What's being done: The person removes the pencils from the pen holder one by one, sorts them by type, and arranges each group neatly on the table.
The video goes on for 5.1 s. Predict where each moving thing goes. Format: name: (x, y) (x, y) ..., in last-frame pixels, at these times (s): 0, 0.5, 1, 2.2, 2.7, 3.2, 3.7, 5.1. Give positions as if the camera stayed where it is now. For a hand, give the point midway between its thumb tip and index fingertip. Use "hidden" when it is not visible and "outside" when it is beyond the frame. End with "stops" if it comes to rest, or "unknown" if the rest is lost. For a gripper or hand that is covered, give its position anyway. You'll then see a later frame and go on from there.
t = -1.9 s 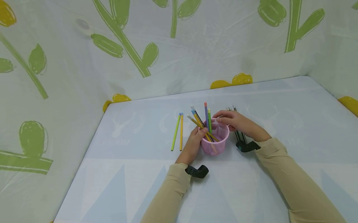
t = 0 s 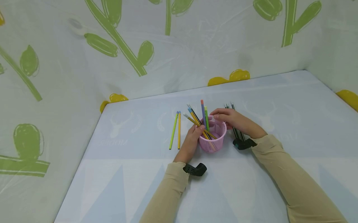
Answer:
right hand: (211, 117) (212, 117) (212, 116) (210, 115) (207, 115) (204, 116) (203, 118) (201, 123)

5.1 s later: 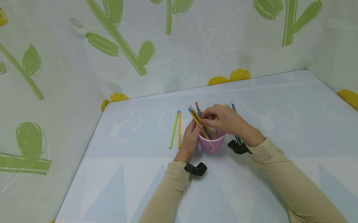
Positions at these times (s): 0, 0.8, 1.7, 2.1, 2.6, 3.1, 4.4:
yellow pencil with blue cap: (201, 127) (200, 124) (191, 118) (189, 116) (178, 113) (174, 110) (167, 125)
left hand: (201, 119) (202, 121) (190, 115) (188, 115) (178, 111) (175, 109) (166, 123)
right hand: (202, 122) (205, 119) (215, 114) (214, 117) stops

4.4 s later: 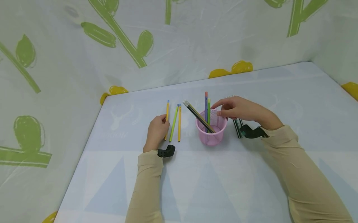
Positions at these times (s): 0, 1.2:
left hand: (166, 118) (171, 109)

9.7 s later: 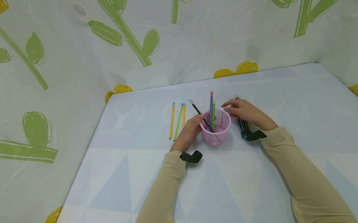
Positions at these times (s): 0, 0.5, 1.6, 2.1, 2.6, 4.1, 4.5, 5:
right hand: (223, 108) (222, 108) (225, 107) (225, 107) (227, 105) (227, 106) (230, 104) (233, 102)

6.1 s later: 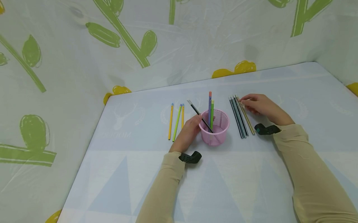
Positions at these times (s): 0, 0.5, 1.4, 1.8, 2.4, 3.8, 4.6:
pink mesh pen holder: (214, 128) (214, 128) (214, 128) (214, 128) (214, 128) (213, 129) (208, 131)
right hand: (241, 101) (241, 101) (234, 101) (228, 101) (219, 103) (210, 112) (205, 115)

